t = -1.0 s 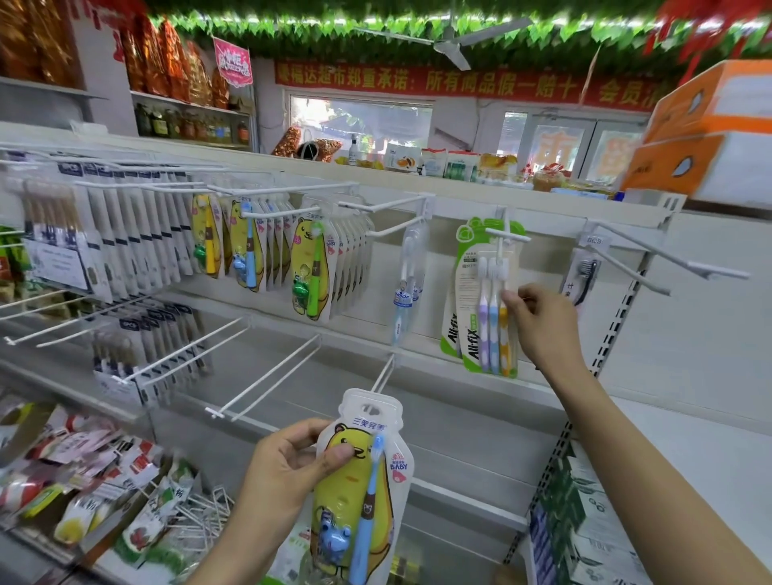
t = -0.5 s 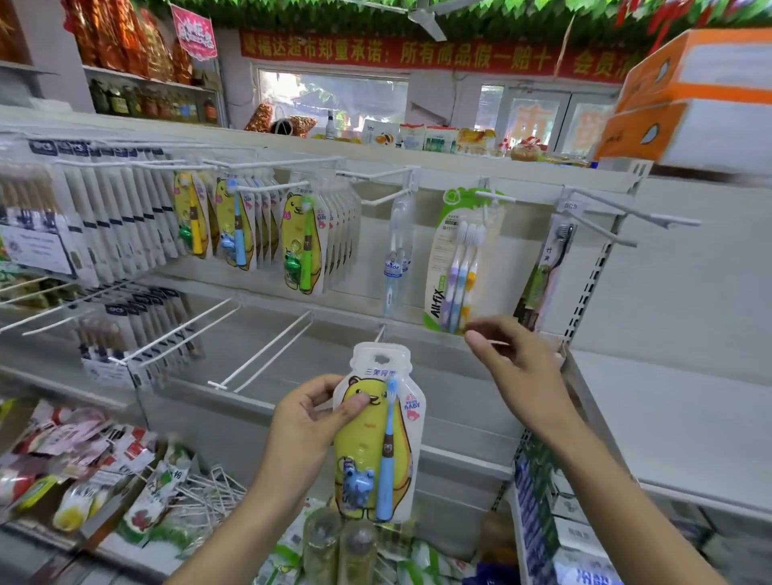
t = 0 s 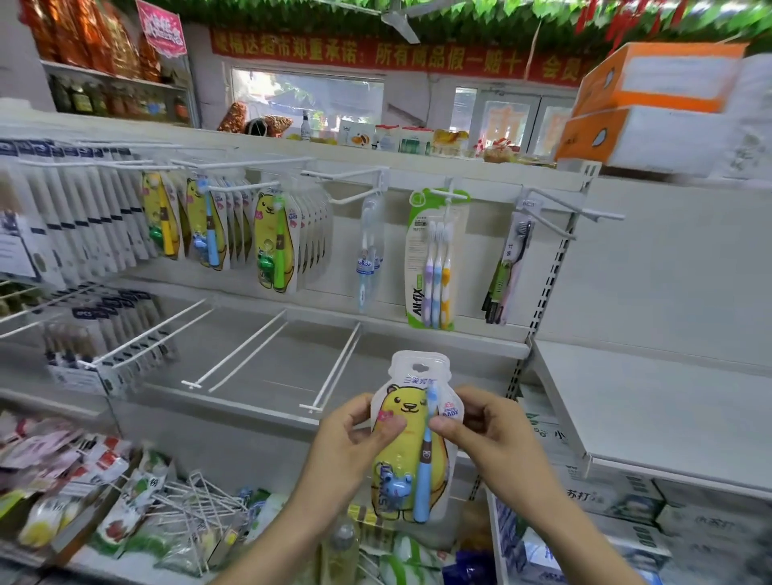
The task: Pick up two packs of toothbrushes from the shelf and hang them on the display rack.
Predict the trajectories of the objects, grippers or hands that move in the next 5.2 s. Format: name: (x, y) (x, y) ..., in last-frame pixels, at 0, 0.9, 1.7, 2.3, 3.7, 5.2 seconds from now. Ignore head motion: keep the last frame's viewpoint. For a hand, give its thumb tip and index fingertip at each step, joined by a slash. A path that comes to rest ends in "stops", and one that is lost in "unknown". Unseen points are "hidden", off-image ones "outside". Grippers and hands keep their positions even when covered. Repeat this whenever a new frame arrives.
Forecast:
yellow bear pack with blue toothbrush: (414, 437) outside outside outside outside (281, 504)
light blue toothbrush in clear case: hidden outside outside outside outside (390, 417)
left hand: (404, 421)/(405, 404) outside outside outside outside (277, 536)/(264, 494)
right hand: (430, 415)/(426, 406) outside outside outside outside (377, 384)/(371, 360)

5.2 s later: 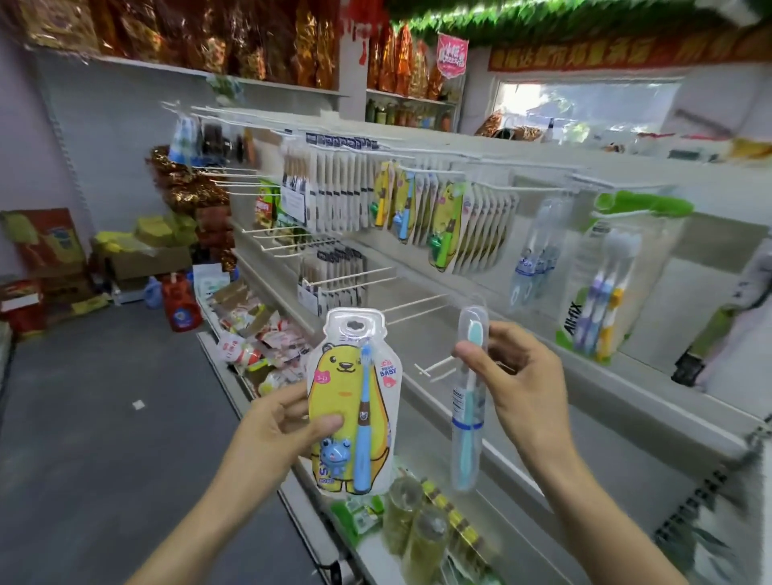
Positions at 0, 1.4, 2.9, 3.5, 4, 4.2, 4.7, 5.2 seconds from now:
yellow bear pack with blue toothbrush: (352, 404) (323, 304) (334, 300) (303, 253) (297, 207) (308, 193) (343, 195) (389, 198)
light blue toothbrush in clear case: (468, 396) (464, 265) (508, 247) stops
left hand: (340, 421)/(346, 391) (294, 307)/(336, 305) (319, 308)/(332, 296) (288, 266)/(302, 261) (286, 248)/(295, 232) (298, 235)/(306, 217) (326, 230)/(335, 214) (373, 230)/(377, 213)
right hand: (455, 349)/(462, 331) (473, 213)/(489, 224) (366, 266)/(366, 264) (314, 245)/(321, 233) (295, 193)/(299, 176) (310, 177)/(309, 160) (351, 180)/(358, 167) (398, 187)/(407, 179)

